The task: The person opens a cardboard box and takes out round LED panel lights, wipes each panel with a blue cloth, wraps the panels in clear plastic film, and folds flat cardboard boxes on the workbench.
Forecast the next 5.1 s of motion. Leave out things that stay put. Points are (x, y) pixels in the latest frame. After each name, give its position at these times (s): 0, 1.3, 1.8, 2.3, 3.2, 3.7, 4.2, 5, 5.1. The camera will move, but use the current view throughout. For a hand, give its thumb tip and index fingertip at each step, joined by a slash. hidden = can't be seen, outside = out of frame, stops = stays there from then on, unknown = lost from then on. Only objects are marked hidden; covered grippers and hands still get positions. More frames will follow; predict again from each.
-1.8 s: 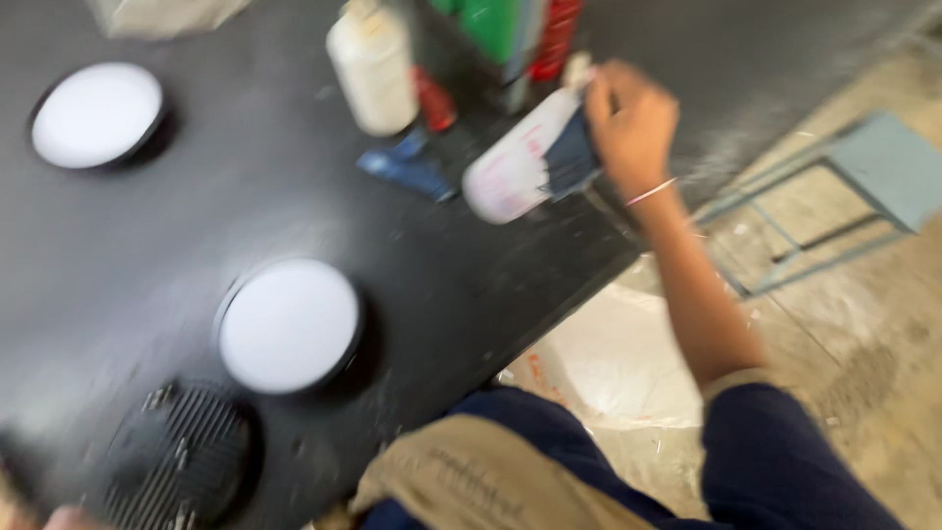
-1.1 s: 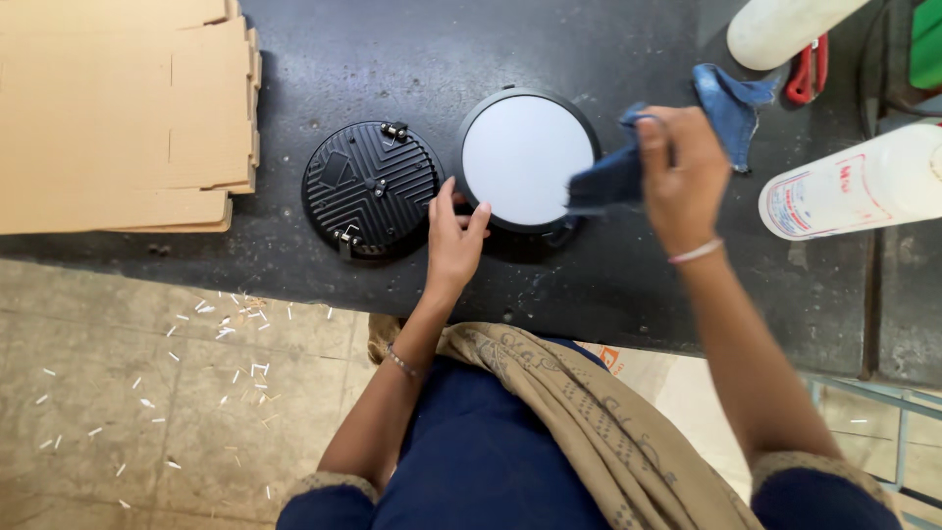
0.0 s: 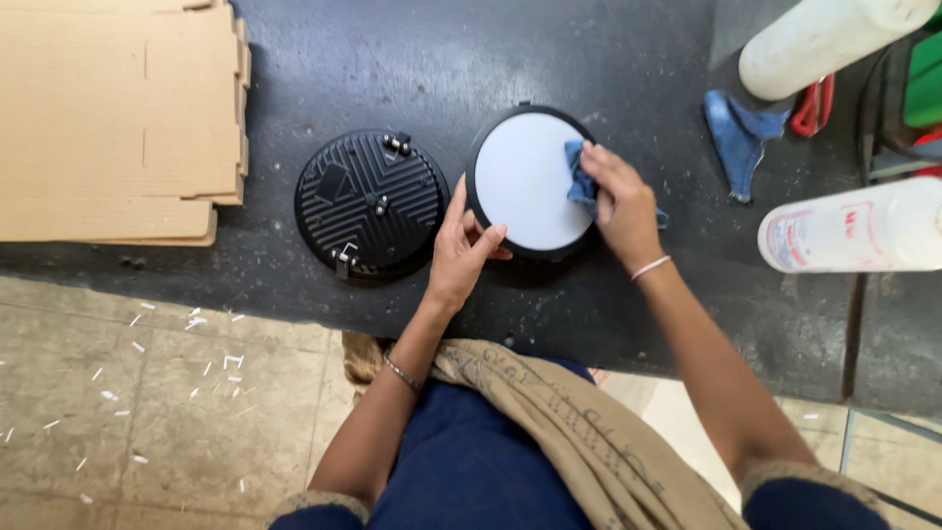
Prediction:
round LED panel light: (533, 183) (546, 167) (539, 181) (535, 180) (648, 139) stops
round LED panel light: (371, 203) (371, 203) (371, 203) (371, 203) (373, 205) (357, 270) (445, 193) (461, 195) (462, 188)
blue denim cloth: (583, 177) (488, 194) (579, 243) (589, 182) (532, 311) (508, 299) (569, 243) (446, 169) (432, 196)
left hand: (503, 228)/(468, 172) (455, 202)/(471, 179) (497, 220)/(467, 175) (498, 217)/(465, 171) (383, 259)/(361, 221) (376, 348)/(382, 306) (367, 196)/(385, 188) (403, 228)/(386, 180) (389, 222)/(385, 183)
right hand: (590, 185)/(565, 164) (507, 186)/(469, 171) (605, 241)/(577, 228) (612, 183)/(587, 157) (559, 290)/(535, 272) (532, 277)/(506, 259) (592, 235)/(587, 199) (444, 171)/(404, 142) (429, 206)/(383, 190)

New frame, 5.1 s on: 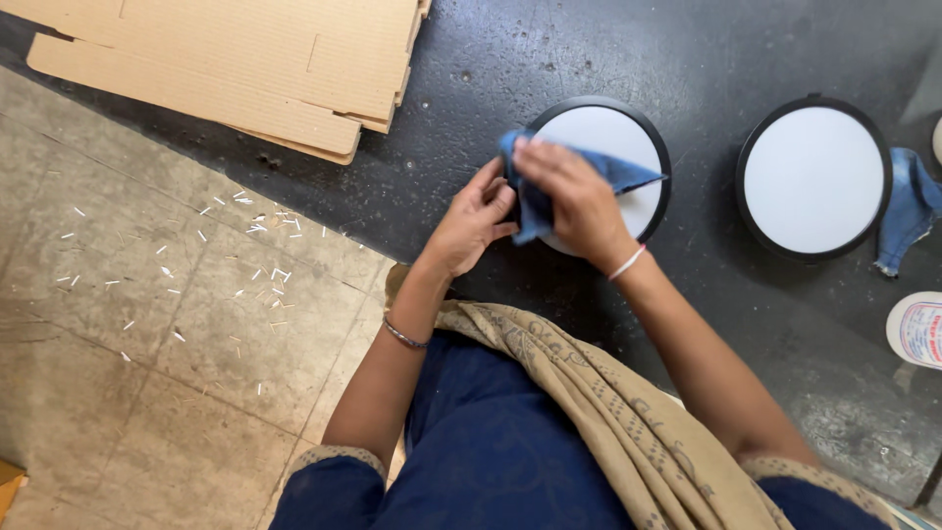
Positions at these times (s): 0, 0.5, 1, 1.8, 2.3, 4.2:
round LED panel light: (592, 177) (592, 176) (587, 179) (623, 90) (713, 71) (713, 71)
round LED panel light: hidden hidden hidden hidden outside (516, 168)
blue denim cloth: (567, 177) (601, 254) (633, 178) (604, 311) (670, 334) outside
white bottle with red label: (917, 328) (917, 328) (917, 328) (917, 328) (917, 328) outside
left hand: (511, 190)/(513, 150) (513, 189)/(513, 153) (527, 200)/(512, 148) (556, 135)/(519, 95) outside (432, 174)/(421, 171)
right hand: (558, 186)/(522, 157) (596, 253)/(573, 234) (661, 182)/(647, 143) (626, 315)/(612, 284) (701, 341)/(702, 309) outside

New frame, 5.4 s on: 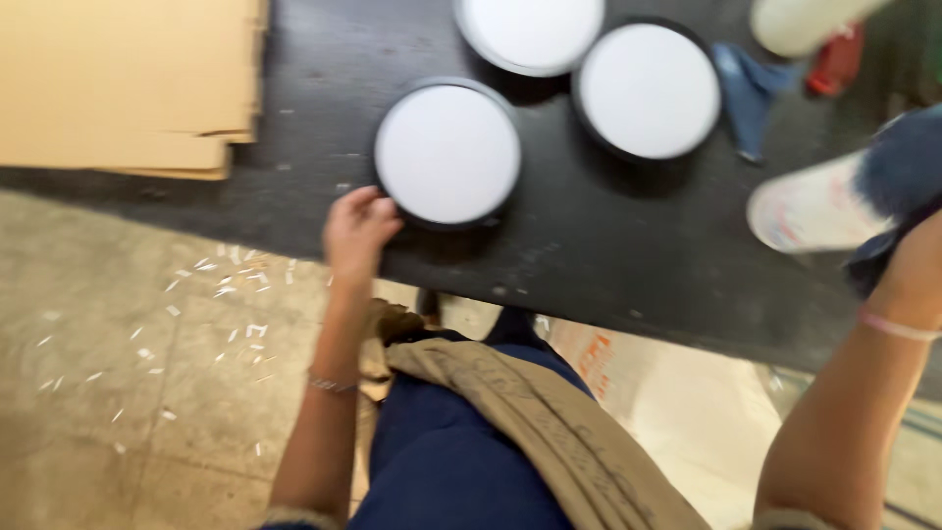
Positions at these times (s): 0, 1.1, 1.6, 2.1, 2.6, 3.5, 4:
round LED panel light: (446, 153) (465, 164) (460, 163) (460, 161) (455, 154) stops
blue denim cloth: hidden (426, 146) (486, 140) (461, 233) (443, 164) (512, 137) (455, 221)
left hand: (383, 204)/(373, 191) (400, 191)/(396, 139) (401, 189)/(397, 137) (397, 172)/(396, 135) (393, 173)/(394, 132) (392, 170)/(388, 125) (391, 170)/(385, 126)

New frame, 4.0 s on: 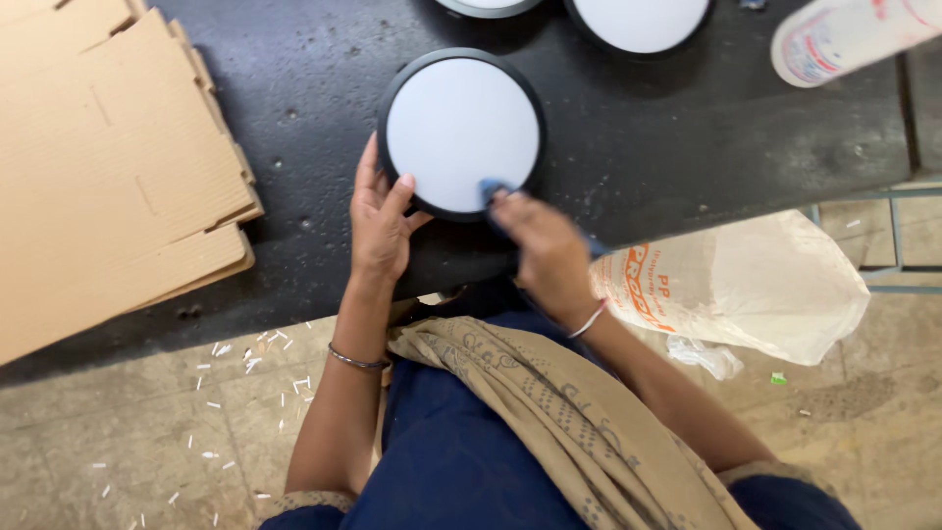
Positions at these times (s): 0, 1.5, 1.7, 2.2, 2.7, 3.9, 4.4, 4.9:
round LED panel light: (462, 134) (524, 111) stops
blue denim cloth: (500, 199) (706, 123) stops
left hand: (410, 177)/(377, 134) (431, 224)/(405, 208) (429, 239)/(404, 227) (475, 255)/(454, 242) (512, 232)/(499, 218) (479, 265)/(462, 253) (486, 275)/(476, 262) (274, 357)/(242, 350)
right hand: (528, 229)/(494, 206) (707, 15)/(700, 14) (791, 39)/(801, 32) (829, 72)/(831, 63) (694, 98)/(698, 88) unknown

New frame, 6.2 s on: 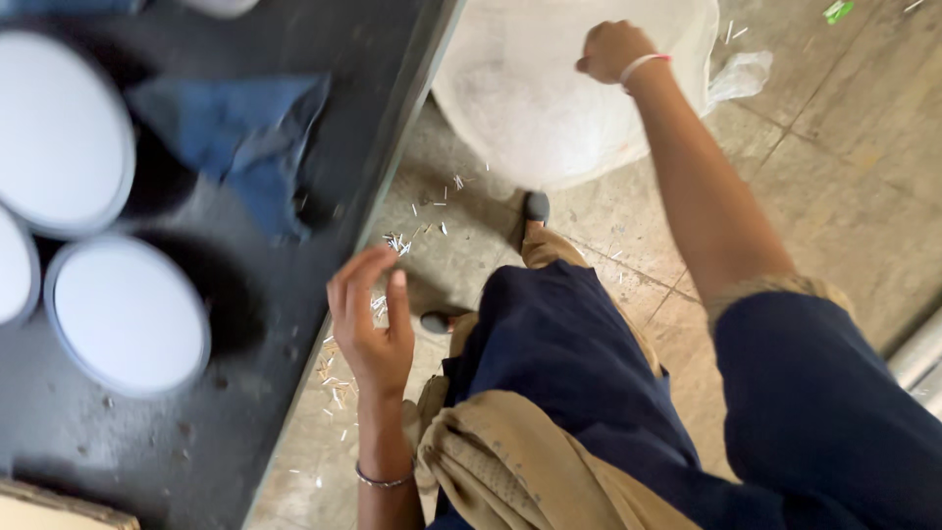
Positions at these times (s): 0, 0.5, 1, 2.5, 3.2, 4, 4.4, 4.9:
clear plastic bag: hidden hidden hidden (436, 525) (210, 512) (120, 487) (93, 493) (103, 495)
left hand: (390, 273)/(379, 256) (389, 162)/(362, 134) unknown
right hand: (569, 66)/(582, 61) (535, 120)/(543, 122) (550, 120)/(548, 126) outside/(388, 479) outside/(161, 489) (197, 480)/(63, 487) (163, 509)/(95, 488) (166, 486)/(96, 456)

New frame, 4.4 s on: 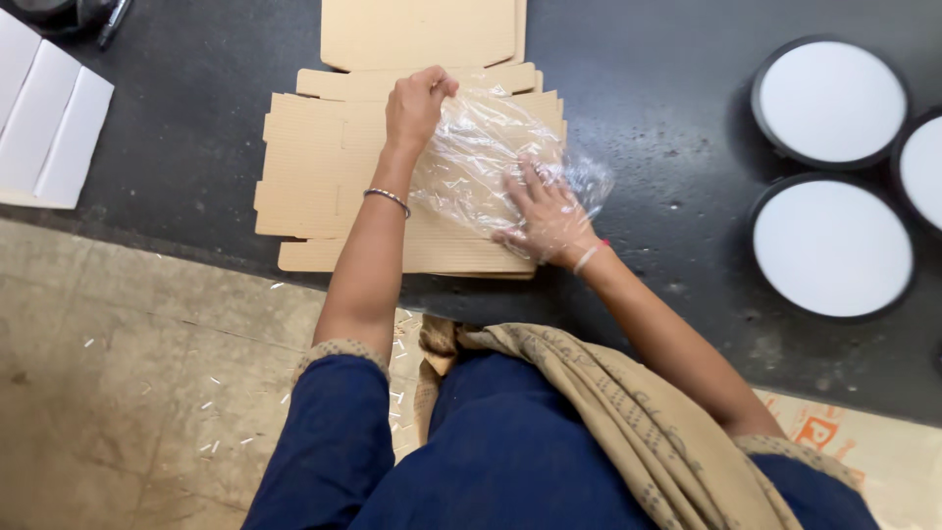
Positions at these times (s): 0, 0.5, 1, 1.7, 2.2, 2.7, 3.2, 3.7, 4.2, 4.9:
round LED panel light: (832, 247) (832, 247) (832, 247) (832, 247) (827, 241) (796, 246) (692, 331) (738, 328) (742, 290) (704, 226)
clear plastic bag: (500, 169) (497, 177) (508, 172) (508, 225) (510, 264) (505, 234) (601, 216) (735, 230) (758, 241) (716, 245)
left hand: (456, 77)/(454, 87) (486, 154)/(472, 109) (488, 163)/(474, 119) (544, 202)/(521, 140) (590, 315)/(565, 242) (566, 237)/(579, 201) (716, 267)/(715, 235) (780, 329)/(789, 295) (677, 276)/(721, 239) (620, 356)/(656, 329)
right hand: (493, 236)/(507, 171) (513, 232)/(545, 171) (572, 234)/(590, 222) (727, 288)/(758, 258) (838, 317)/(836, 269) (923, 253)/(911, 265) (790, 316)/(765, 313) (831, 363)/(809, 348) (790, 354)/(774, 333) (726, 294)/(737, 281)

